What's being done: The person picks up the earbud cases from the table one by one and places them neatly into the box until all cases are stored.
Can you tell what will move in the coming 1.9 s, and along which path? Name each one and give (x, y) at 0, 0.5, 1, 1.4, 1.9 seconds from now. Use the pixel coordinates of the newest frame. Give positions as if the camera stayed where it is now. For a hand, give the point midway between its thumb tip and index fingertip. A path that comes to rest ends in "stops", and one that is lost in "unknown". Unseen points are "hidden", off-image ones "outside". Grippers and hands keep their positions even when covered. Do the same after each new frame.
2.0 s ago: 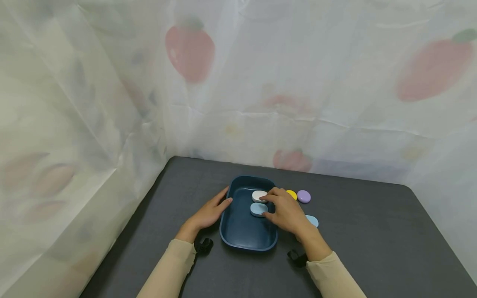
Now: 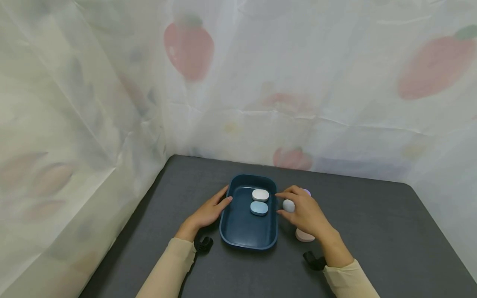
right hand: (272, 205) (278, 205) (282, 205) stops

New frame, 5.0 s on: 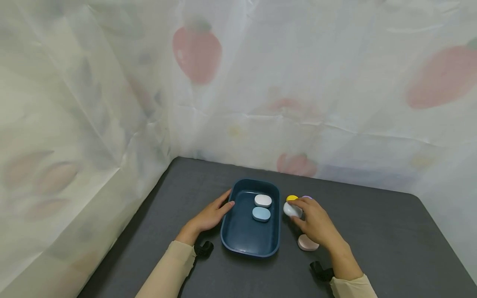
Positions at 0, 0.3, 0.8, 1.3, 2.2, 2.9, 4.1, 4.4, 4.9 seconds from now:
glossy pale gray-blue earbud case: (292, 209) (293, 209) (292, 207) (289, 207) (281, 208) (273, 211) (266, 219) (264, 220) (262, 224)
right hand: (286, 212) (285, 211) (284, 209) (282, 209) (273, 210) (266, 215) (258, 223) (256, 225) (254, 228)

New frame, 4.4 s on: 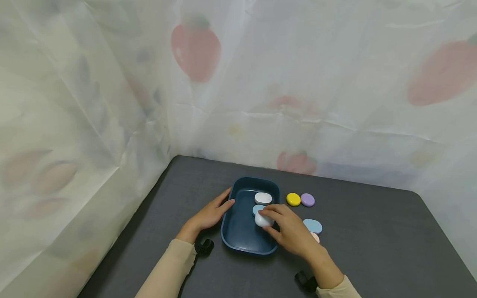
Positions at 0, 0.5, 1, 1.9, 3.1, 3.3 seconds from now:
glossy pale gray-blue earbud case: (264, 219) (262, 222) (262, 223) (261, 226) stops

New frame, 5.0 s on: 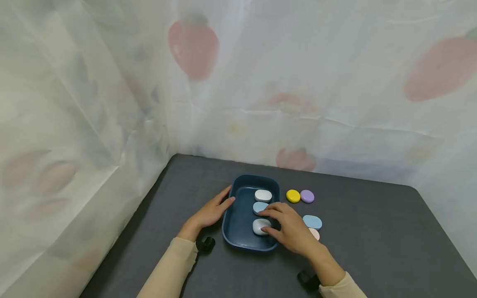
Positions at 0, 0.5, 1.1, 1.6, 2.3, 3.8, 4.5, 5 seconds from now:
right hand: (255, 224) (261, 221) (268, 216) (277, 211) (286, 210) (296, 219) stops

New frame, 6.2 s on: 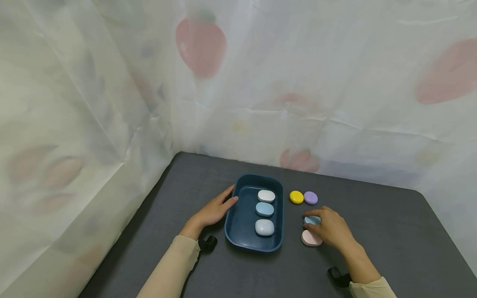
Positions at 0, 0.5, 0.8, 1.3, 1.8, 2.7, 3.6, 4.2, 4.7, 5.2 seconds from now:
light blue oval earbud case: (313, 221) (313, 220) (314, 220) (314, 218) (315, 214) (309, 207) (305, 204) (299, 204) (292, 205) (286, 208)
right hand: (299, 223) (301, 222) (302, 221) (304, 219) (306, 215) (301, 207) (296, 205) (289, 206) (282, 207) (275, 209)

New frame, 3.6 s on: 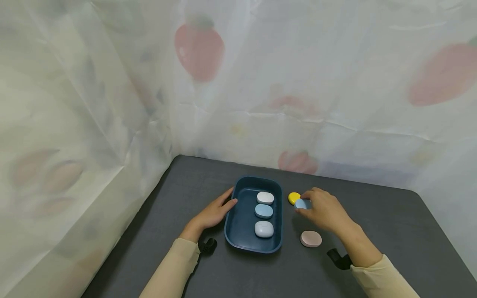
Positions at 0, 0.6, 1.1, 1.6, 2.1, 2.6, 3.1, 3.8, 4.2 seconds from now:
light blue oval earbud case: (303, 204) (297, 204) (291, 206) (284, 209) (277, 212) (270, 213) (264, 216) (259, 220) (257, 221)
right hand: (295, 206) (288, 207) (281, 208) (275, 210) (268, 212) (261, 216) (254, 220) (249, 223) (247, 224)

